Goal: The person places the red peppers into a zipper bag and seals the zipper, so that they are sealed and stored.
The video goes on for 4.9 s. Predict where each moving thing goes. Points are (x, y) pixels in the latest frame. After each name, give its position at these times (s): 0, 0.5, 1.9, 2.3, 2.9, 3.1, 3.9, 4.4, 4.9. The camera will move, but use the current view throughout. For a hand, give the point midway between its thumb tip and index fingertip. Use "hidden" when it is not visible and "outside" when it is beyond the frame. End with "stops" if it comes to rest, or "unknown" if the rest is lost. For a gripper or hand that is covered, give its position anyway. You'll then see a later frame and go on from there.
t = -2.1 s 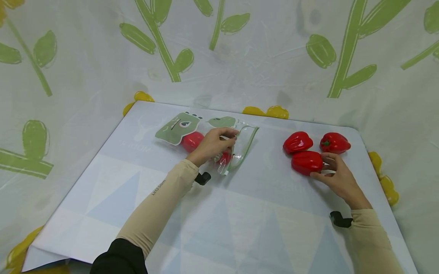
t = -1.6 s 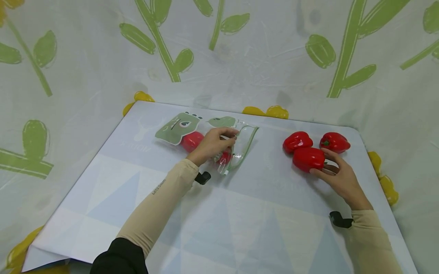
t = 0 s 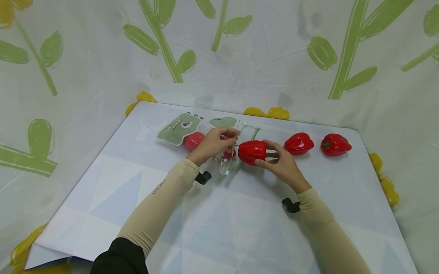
red bell pepper: (252, 152) (245, 154) (227, 155) (224, 156) (222, 156) (222, 156) hidden hidden hidden
right hand: (258, 151) (250, 152) (235, 153) (231, 154) (238, 153) (248, 150) (305, 137) (302, 141) (304, 145)

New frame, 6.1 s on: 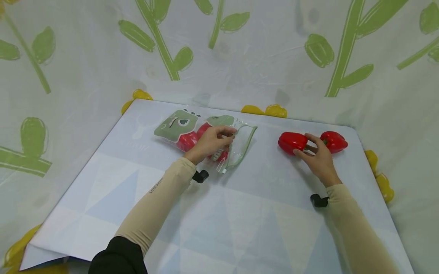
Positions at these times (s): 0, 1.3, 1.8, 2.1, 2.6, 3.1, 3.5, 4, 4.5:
red bell pepper: (292, 143) (257, 147) (249, 144) (245, 143) (242, 144) (241, 145) (237, 143) (229, 138) (227, 136)
right hand: (300, 142) (265, 147) (254, 144) (250, 142) (246, 143) (248, 149) (241, 147) (235, 143) (233, 143)

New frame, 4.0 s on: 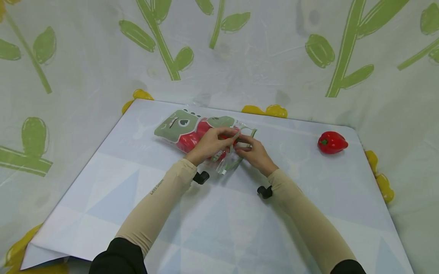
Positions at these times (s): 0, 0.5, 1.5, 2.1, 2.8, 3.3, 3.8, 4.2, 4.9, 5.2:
red bell pepper: (332, 142) (332, 142) (332, 142) (332, 142) (331, 142) (329, 142) (322, 138) (313, 134) (292, 134) (285, 136)
right hand: (236, 143) (233, 143) (272, 139) (323, 134) (325, 141) (324, 141) (320, 137) (317, 134) (302, 135) (295, 138)

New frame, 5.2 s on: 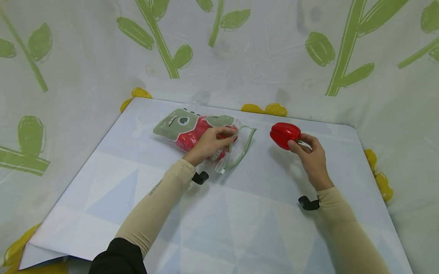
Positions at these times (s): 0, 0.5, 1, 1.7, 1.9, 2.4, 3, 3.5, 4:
red bell pepper: (285, 135) (264, 143) (252, 144) (246, 143) (246, 143) (242, 141) (239, 139) (233, 139) (228, 136)
right hand: (295, 137) (272, 145) (260, 146) (252, 144) (252, 143) (247, 141) (242, 140) (238, 139) (235, 138)

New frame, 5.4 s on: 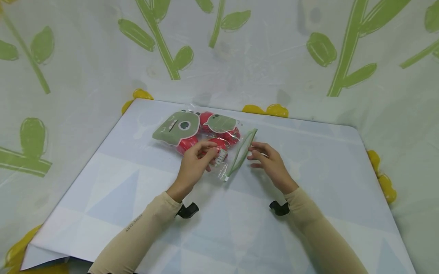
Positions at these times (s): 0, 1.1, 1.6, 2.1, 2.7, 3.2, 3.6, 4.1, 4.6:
left hand: (216, 149) (220, 173) (223, 171) (226, 173) (225, 172) (225, 173) (224, 173) (223, 174) (221, 177)
right hand: (251, 147) (239, 172) (231, 176) (227, 178) (227, 176) (231, 171) (233, 164) (238, 156) (247, 144)

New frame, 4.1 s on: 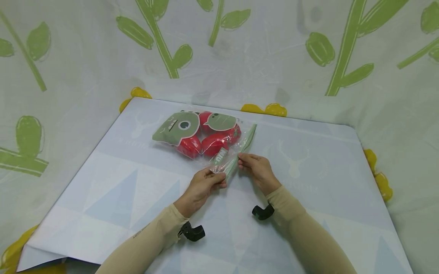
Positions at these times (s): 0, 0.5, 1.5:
right hand: (237, 156) (246, 143) (263, 127)

